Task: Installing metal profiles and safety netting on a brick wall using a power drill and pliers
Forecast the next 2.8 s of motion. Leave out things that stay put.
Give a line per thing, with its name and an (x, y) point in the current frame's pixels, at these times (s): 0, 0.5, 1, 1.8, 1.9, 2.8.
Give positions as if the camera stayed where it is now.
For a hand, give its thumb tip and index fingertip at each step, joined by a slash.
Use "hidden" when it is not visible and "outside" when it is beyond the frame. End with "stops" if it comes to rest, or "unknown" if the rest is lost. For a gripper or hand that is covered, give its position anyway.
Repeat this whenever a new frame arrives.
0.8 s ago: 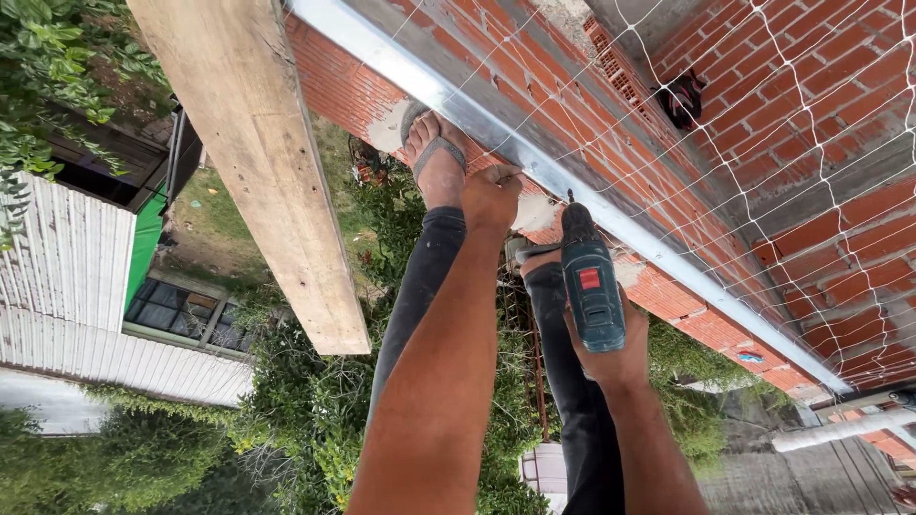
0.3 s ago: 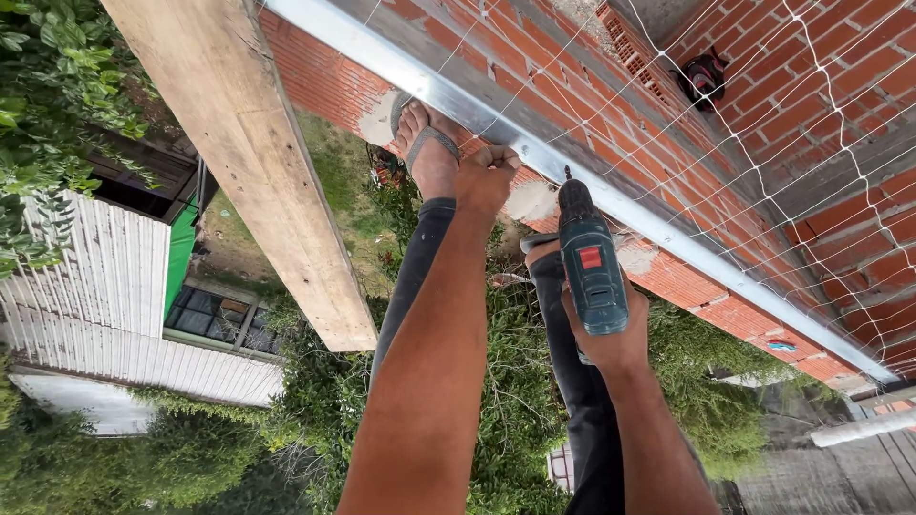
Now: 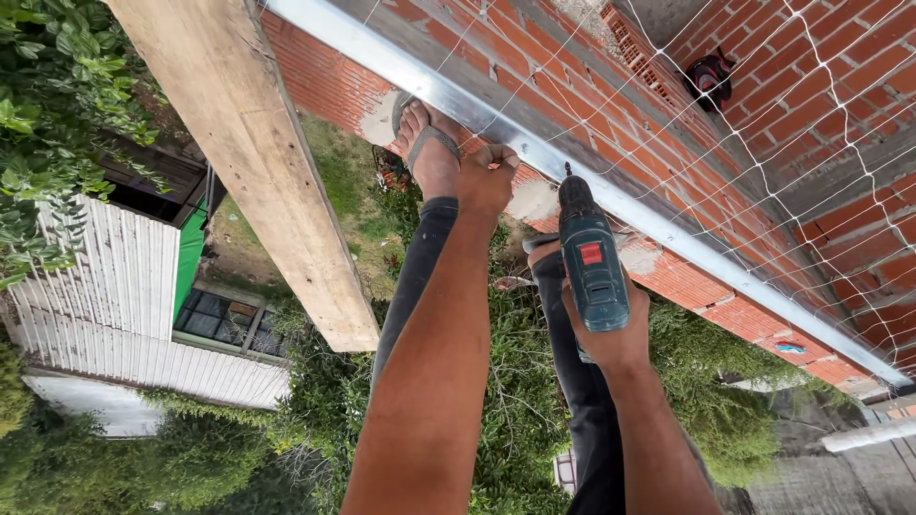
teal cordless power drill: (593, 257) (599, 253) (600, 249) (604, 237) (595, 229) (579, 218)
left hand: (508, 156)/(512, 153) (509, 169)/(511, 171) (496, 146)/(495, 151) (523, 164)/(519, 165) (524, 163)/(520, 163) (532, 163)/(528, 166)
right hand: (576, 283)/(586, 259) (579, 276)/(588, 258) (581, 276)/(591, 258) (582, 270)/(593, 258) (576, 267)/(588, 254) (560, 256)/(576, 241)

